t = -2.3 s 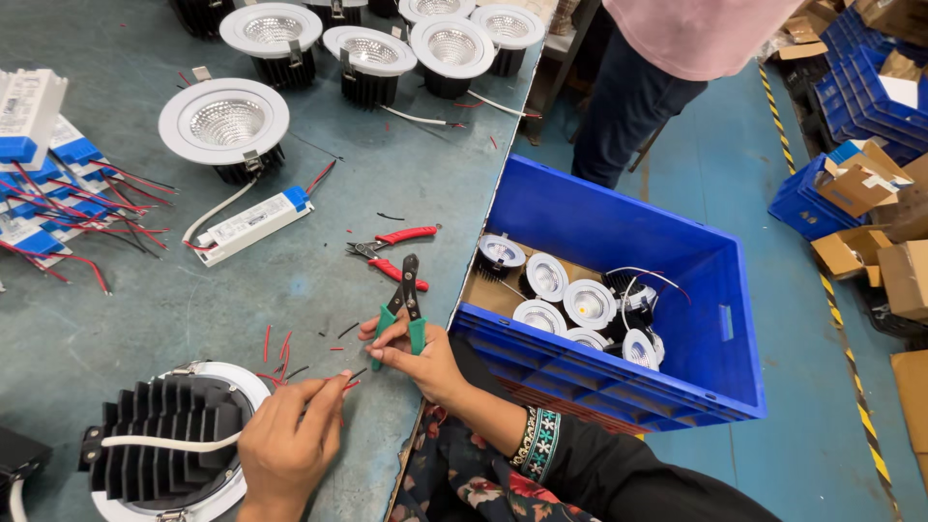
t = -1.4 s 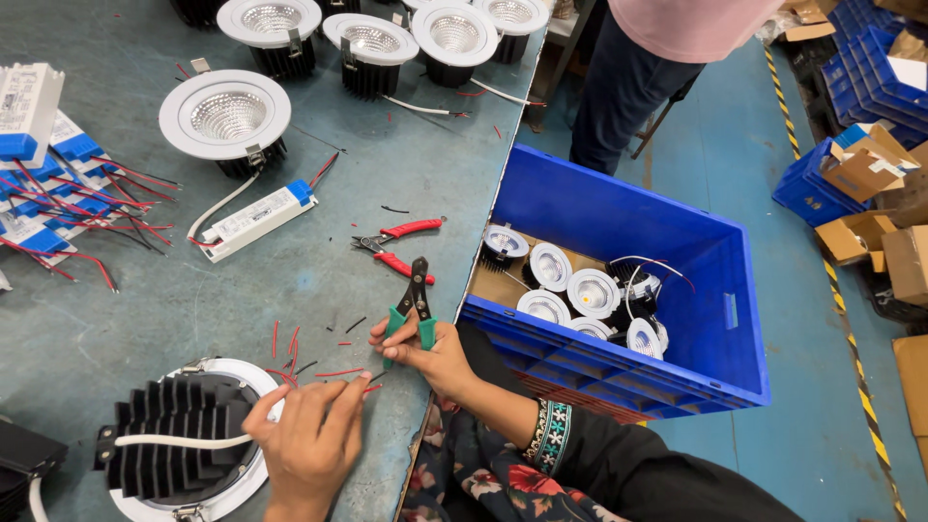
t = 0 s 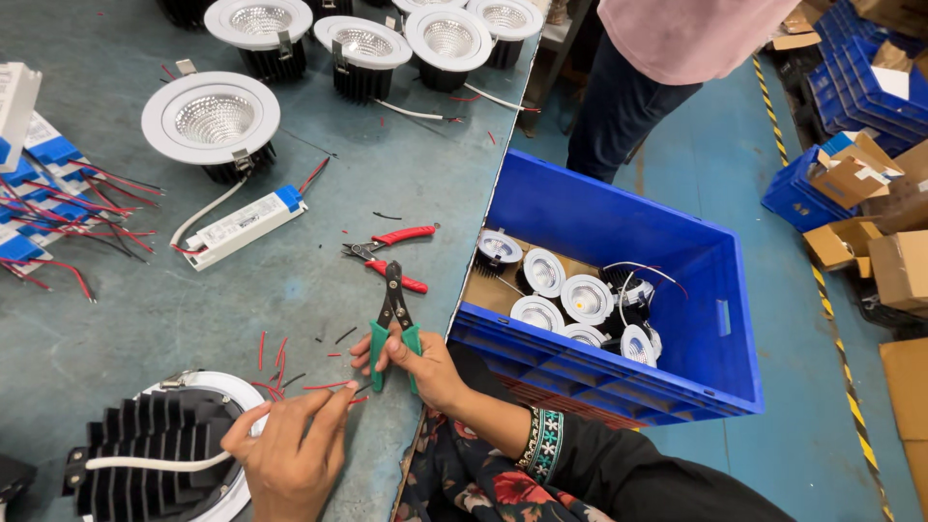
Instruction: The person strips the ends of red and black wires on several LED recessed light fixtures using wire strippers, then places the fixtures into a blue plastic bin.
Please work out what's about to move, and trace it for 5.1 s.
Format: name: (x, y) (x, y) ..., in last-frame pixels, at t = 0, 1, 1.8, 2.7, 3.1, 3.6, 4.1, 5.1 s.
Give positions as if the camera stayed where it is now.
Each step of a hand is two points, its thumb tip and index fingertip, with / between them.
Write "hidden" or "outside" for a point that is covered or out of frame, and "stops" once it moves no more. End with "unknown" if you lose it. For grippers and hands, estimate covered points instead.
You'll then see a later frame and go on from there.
green-handled wire strippers: (393, 322) (399, 369) (399, 359) (407, 357) stops
white downlight with black heatsink: (171, 452) (167, 471) (170, 464) (168, 466) (168, 467) (171, 468) (171, 465) (164, 471)
left hand: (342, 403)/(345, 386) (332, 392)/(323, 383) (347, 391)/(348, 369) stops
right hand: (392, 340)/(382, 366) (413, 382)/(380, 372) (417, 382)/(382, 362) (420, 365)/(386, 334) (395, 381)/(410, 361) (400, 379)/(415, 364) (406, 374)/(388, 358) (395, 383)/(412, 369)

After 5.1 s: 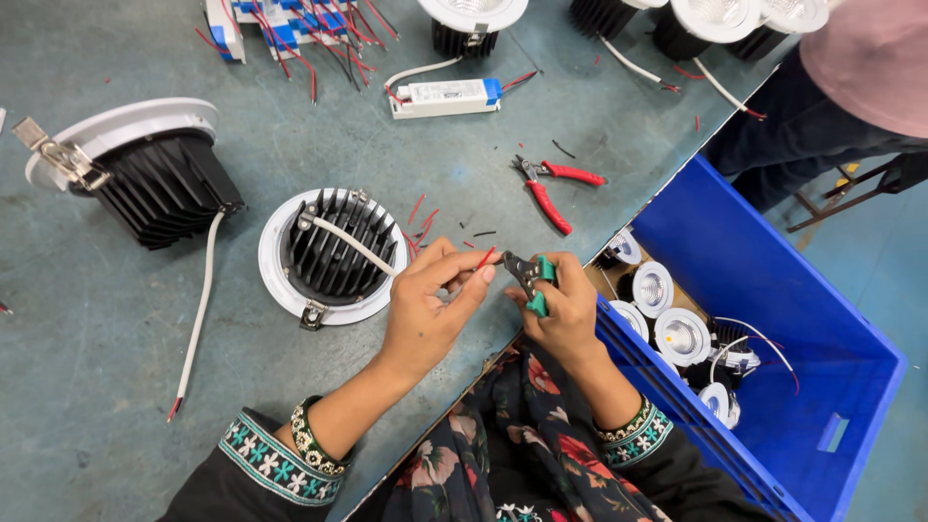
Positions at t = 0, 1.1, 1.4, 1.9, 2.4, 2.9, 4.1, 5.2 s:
green-handled wire strippers: (529, 277) (530, 280) (523, 286) (506, 296) (526, 272) (527, 280) (530, 277) (537, 250)
left hand: (489, 276)/(495, 253) (497, 272)/(496, 255) (489, 269)/(489, 252) (484, 270)/(484, 260) (489, 272)/(488, 260) (489, 268)/(495, 263) (487, 266)/(492, 265) (478, 256)/(487, 258)
right hand: (507, 291)/(529, 286) (518, 286)/(524, 282) (504, 306)/(515, 313) (506, 334)/(506, 363) (537, 292)/(531, 277) (532, 296)/(521, 282) (533, 284)/(529, 274) (522, 294)/(504, 284)

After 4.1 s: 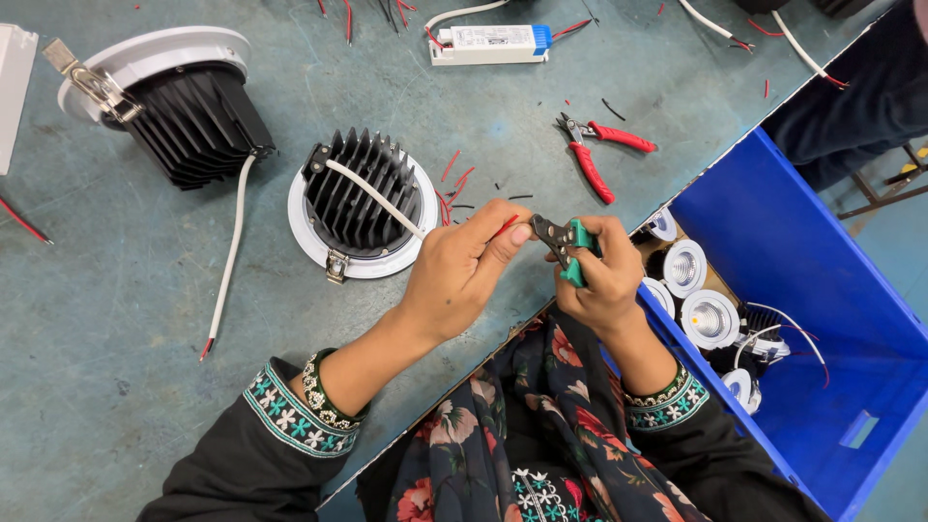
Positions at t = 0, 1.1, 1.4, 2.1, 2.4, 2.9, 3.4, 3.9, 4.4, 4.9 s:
green-handled wire strippers: (563, 244) (573, 215) (615, 163) (614, 201) (631, 195) (588, 227) (566, 230) stops
left hand: (521, 229)/(525, 228) (515, 217)/(522, 220) (527, 229)/(531, 234) (528, 239)/(523, 248) (519, 225)/(514, 218) (523, 225)/(521, 208) (523, 229)/(522, 213) (522, 230)/(524, 215) stops
right hand: (564, 252)/(561, 241) (552, 261)/(534, 250) (558, 230)/(549, 197) (544, 236)/(551, 228) (560, 233)/(566, 225) (576, 226)/(577, 215) (568, 264)/(542, 200) (562, 261)/(533, 206) (565, 259)/(537, 207) (569, 247)/(555, 216)

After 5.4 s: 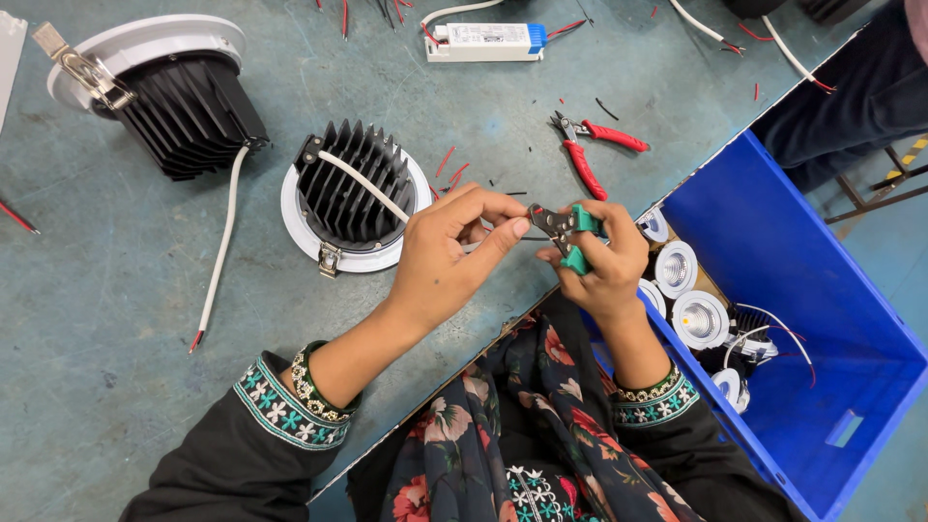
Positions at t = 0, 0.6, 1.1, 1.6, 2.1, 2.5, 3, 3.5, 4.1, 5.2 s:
green-handled wire strippers: (563, 233) (559, 235) (562, 233) (538, 193) (523, 189) stops
white downlight with black heatsink: (355, 196) (355, 195) (352, 195) (357, 200) (359, 198) (348, 205) (324, 198) (320, 184) (357, 243) (376, 192)
white downlight with black heatsink: (164, 96) (164, 96) (164, 96) (164, 96) (164, 96) (164, 96) (164, 96) (164, 96) (164, 96) (105, 71)
left hand: (520, 225)/(522, 214) (524, 230)/(517, 232) (522, 226)/(535, 240) (534, 233)/(537, 231) (531, 246)/(529, 238) (533, 256)/(530, 227) (366, 238)/(228, 127) (357, 201)/(254, 120) (345, 225)/(307, 153) (197, 107)/(16, 89)
right hand: (539, 248)/(567, 235) (542, 248)/(565, 240) (592, 240)/(580, 299) (554, 203)/(567, 184) (707, 482)/(687, 473) (747, 473)/(714, 465) (586, 274)/(564, 272) (532, 261)/(519, 257) (401, 265)/(381, 224) (451, 200)/(450, 162)

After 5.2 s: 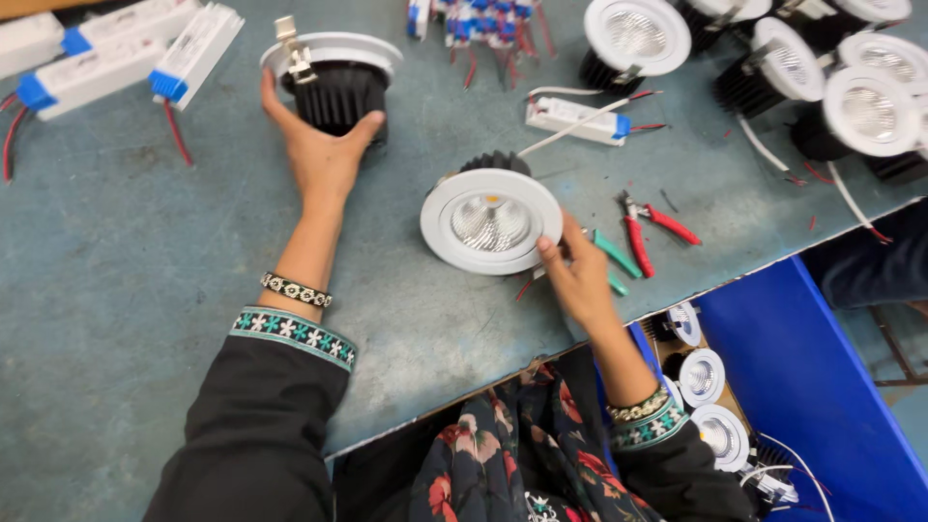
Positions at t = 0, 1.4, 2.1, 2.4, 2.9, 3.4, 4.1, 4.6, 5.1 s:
white downlight with black heatsink: (490, 215) (506, 210) (506, 210) (506, 210) (506, 210) (506, 210) (491, 215) (411, 145) (316, 85)
white downlight with black heatsink: (335, 84) outside stops
left hand: (378, 122)/(271, 82) (311, 23)/(308, 26) (434, 141)/(426, 116) (414, 147)/(406, 131) (420, 149)/(417, 136) (415, 154)/(414, 143) (480, 210)/(472, 167) (385, 118)/(378, 96) (288, 59)/(272, 39)
right hand: (542, 239)/(547, 211) (575, 465)/(601, 502) (565, 399)/(582, 407) outside/(767, 484) outside outside (575, 458)/(579, 417) (515, 429)/(514, 382) (512, 412)/(515, 390)

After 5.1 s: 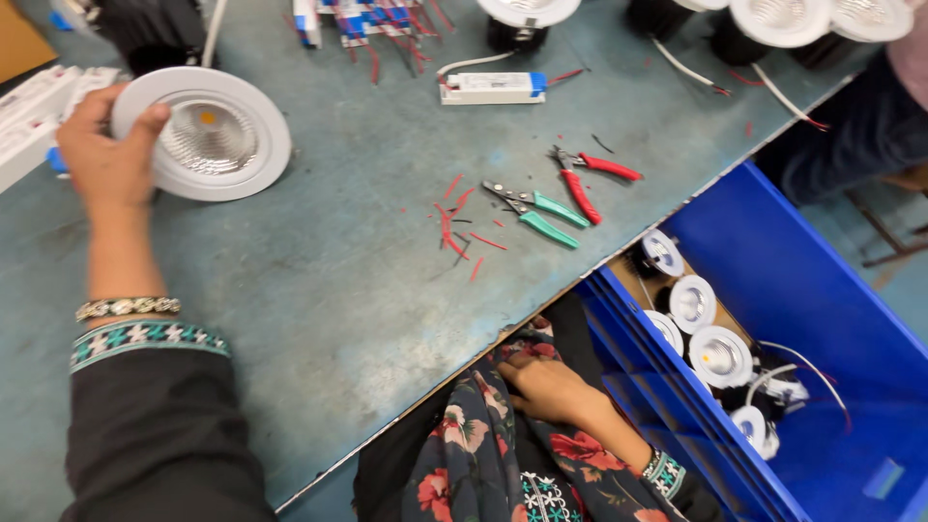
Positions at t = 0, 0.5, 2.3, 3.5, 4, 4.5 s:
white downlight with black heatsink: (657, 255) (657, 255) hidden (503, 157) (417, 163) (325, 235)
left hand: (167, 111)/(142, 96) (366, 147)/(351, 124) unknown
right hand: (505, 398)/(504, 376) (549, 361)/(541, 342) (648, 280)/(656, 285) (592, 163)/(588, 164) (475, 131)/(477, 127) (355, 238)/(346, 222)

